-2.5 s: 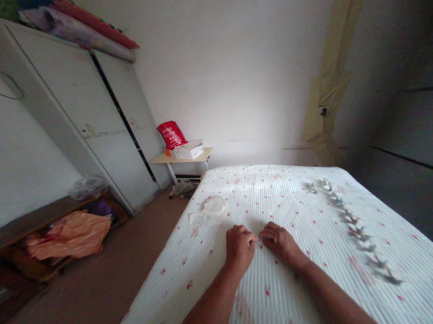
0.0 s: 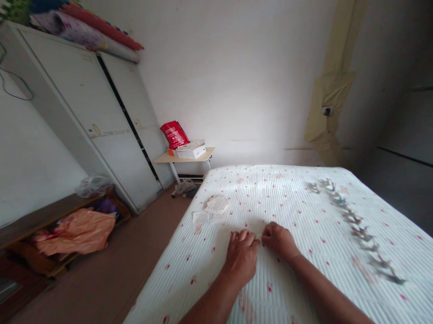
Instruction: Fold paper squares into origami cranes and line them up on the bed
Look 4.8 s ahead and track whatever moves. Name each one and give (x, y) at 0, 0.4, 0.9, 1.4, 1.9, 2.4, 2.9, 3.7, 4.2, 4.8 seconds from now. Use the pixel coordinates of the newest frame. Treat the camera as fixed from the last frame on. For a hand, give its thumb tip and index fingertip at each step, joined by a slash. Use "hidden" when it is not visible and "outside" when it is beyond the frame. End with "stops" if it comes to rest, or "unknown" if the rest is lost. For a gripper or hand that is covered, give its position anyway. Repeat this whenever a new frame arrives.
left hand: (256, 249)/(261, 248) (256, 249)/(261, 247) (255, 248)/(260, 247) (256, 249)/(261, 247) (255, 249)/(260, 247) (252, 241)/(256, 235) (251, 234)/(256, 237) (254, 241)/(257, 246) (254, 240)/(257, 242) (254, 238)/(254, 239)

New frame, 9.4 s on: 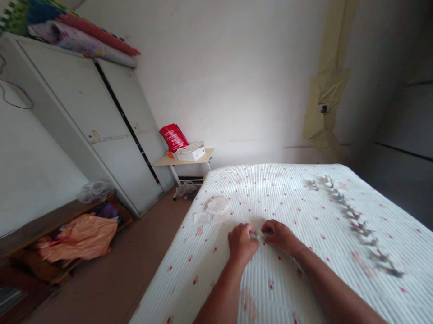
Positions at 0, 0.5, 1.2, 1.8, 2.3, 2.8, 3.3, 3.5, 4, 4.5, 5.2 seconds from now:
small white folded paper: (259, 235) (260, 235) (260, 231) (261, 230) (260, 226) (255, 228) stops
left hand: (252, 241)/(253, 234) (255, 239)/(257, 236) (253, 238)/(259, 238) (254, 235)/(260, 237) (257, 233)/(256, 231) (250, 231)/(251, 229) (249, 229)/(252, 226) (250, 230)/(254, 226) (250, 231)/(254, 225) (251, 232)/(254, 220) (250, 227)/(249, 218)
right hand: (270, 239)/(264, 234) (270, 239)/(263, 236) (265, 229)/(262, 231) (264, 231)/(264, 231) (262, 229)/(263, 228) (261, 233)/(262, 232) (259, 232)/(257, 228) (258, 233)/(255, 228) (259, 231)/(255, 227) (261, 231)/(255, 228) (257, 230)/(254, 228)

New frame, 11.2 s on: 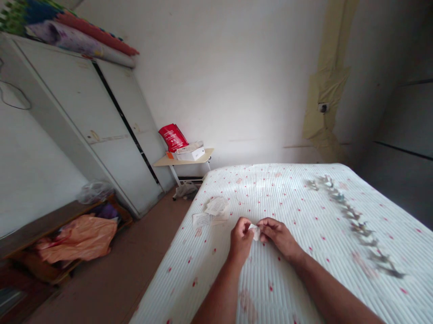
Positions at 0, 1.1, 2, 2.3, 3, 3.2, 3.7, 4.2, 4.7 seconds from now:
left hand: (251, 231)/(251, 229) (256, 233)/(256, 235) (262, 243)/(259, 236) (257, 240)/(258, 236) (256, 239)/(257, 233) (260, 239)/(261, 231) (255, 225)/(257, 228) (256, 226)/(256, 228) (255, 231)/(254, 229)
right hand: (260, 225)/(258, 229) (262, 233)/(260, 232) (258, 232)/(265, 234) (258, 233)/(262, 233) (258, 234)/(263, 235) (258, 229)/(264, 232) (259, 226)/(265, 231) (258, 227)/(264, 232) (256, 228)/(263, 232)

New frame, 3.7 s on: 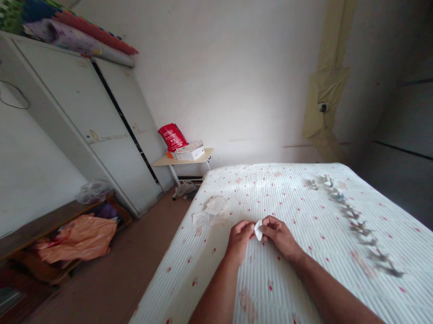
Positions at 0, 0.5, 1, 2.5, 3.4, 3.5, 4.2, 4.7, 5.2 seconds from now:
small white folded paper: (258, 229) (257, 229) (257, 232) (264, 238) stops
left hand: (254, 224)/(257, 228) (256, 226)/(256, 228) (255, 231)/(254, 229) (258, 241)/(263, 242) (266, 255)/(268, 249) (265, 255)/(268, 250) (265, 255)/(268, 249) (266, 254)/(269, 250) (265, 254)/(268, 254)
right hand: (259, 225)/(265, 230) (258, 226)/(263, 231) (256, 228)/(262, 232) (268, 234)/(268, 231) (271, 233)/(270, 231) (271, 232)/(270, 231) (269, 232)/(269, 228) (273, 238)/(268, 233) (271, 238)/(268, 233)

